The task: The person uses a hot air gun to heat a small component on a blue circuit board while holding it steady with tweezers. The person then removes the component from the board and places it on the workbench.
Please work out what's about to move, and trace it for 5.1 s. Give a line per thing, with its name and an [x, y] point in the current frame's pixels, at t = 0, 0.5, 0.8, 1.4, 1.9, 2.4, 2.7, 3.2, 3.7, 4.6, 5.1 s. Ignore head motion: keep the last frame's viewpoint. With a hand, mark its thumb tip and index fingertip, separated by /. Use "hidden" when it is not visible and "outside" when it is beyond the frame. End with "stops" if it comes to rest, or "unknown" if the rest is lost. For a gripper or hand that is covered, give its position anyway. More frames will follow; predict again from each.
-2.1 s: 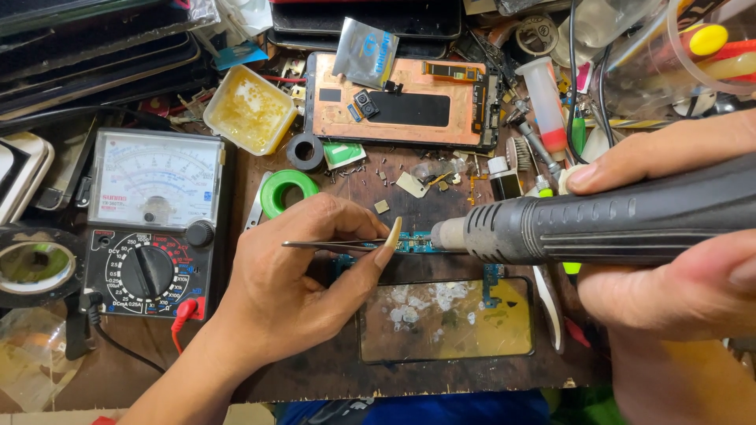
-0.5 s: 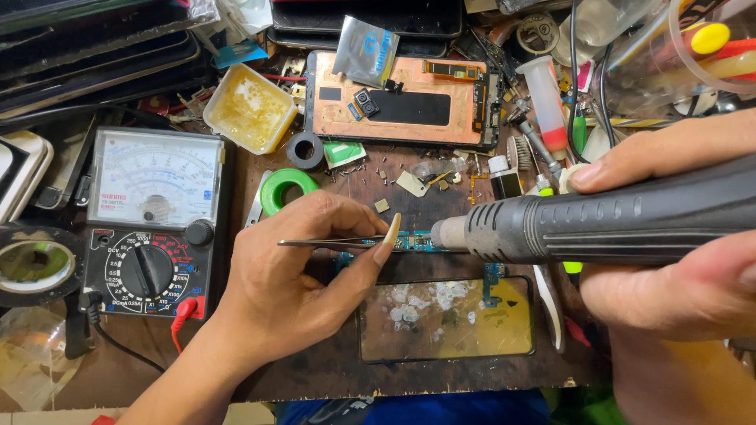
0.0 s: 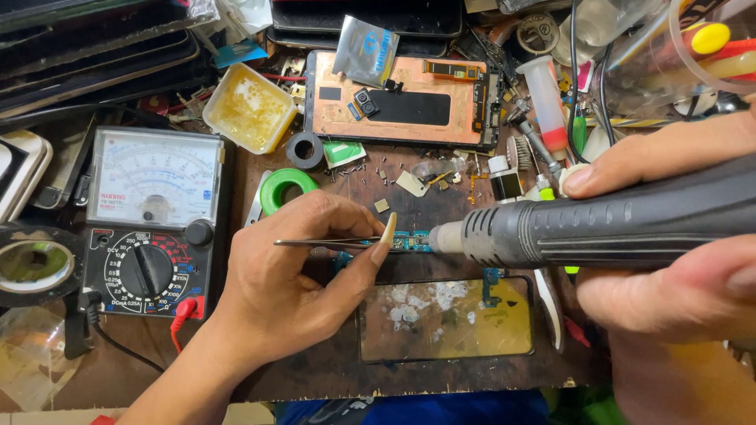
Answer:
black hot air gun: hidden [597, 233] [596, 235] [589, 238] [606, 236] [617, 233] stops
metal tweezers: [338, 243] [319, 240] [323, 243] [331, 247] [335, 245] [335, 245] [339, 246] [344, 246] [346, 247] stops
left hand: [382, 239]/[372, 235] [366, 236]/[352, 234] [369, 243]/[357, 238] [376, 247]/[365, 244] [378, 244]/[367, 237] [381, 247]/[370, 238] [386, 249]/[375, 238] [391, 249]/[381, 241] stops

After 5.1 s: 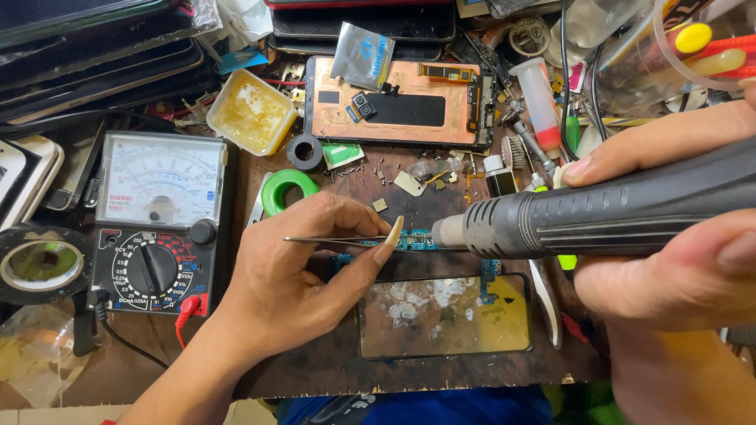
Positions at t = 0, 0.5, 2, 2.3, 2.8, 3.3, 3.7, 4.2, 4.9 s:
right hand: [752, 226]/[632, 188] [755, 224]/[634, 187] [750, 212]/[631, 185] [751, 214]/[630, 186] [748, 205]/[629, 185] [749, 207]/[627, 187] [751, 206]/[629, 187] [742, 197]/[626, 185] [744, 198]/[624, 186]

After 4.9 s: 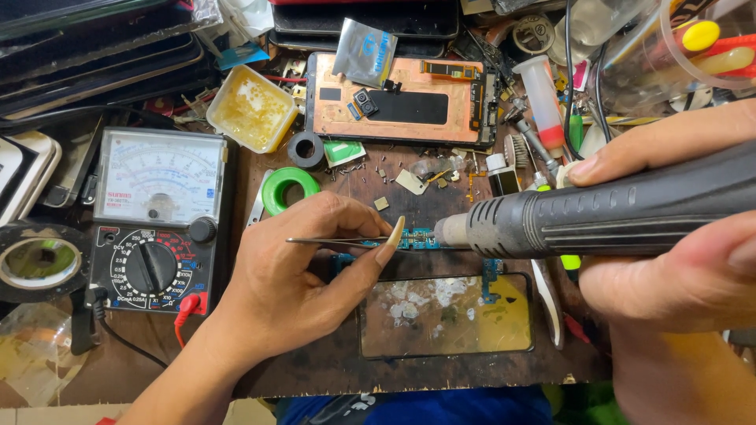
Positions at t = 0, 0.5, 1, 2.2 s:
black hot air gun: [604, 218] [601, 219] [602, 218] [587, 220]
metal tweezers: [350, 241] [349, 241] [349, 241] [328, 242]
left hand: [390, 242]/[380, 237] [390, 243]/[380, 238] [390, 243]/[379, 239] [369, 239]/[358, 237]
right hand: outside/[632, 186] [751, 201]/[629, 191] [752, 201]/[631, 191] [744, 246]/[612, 194]

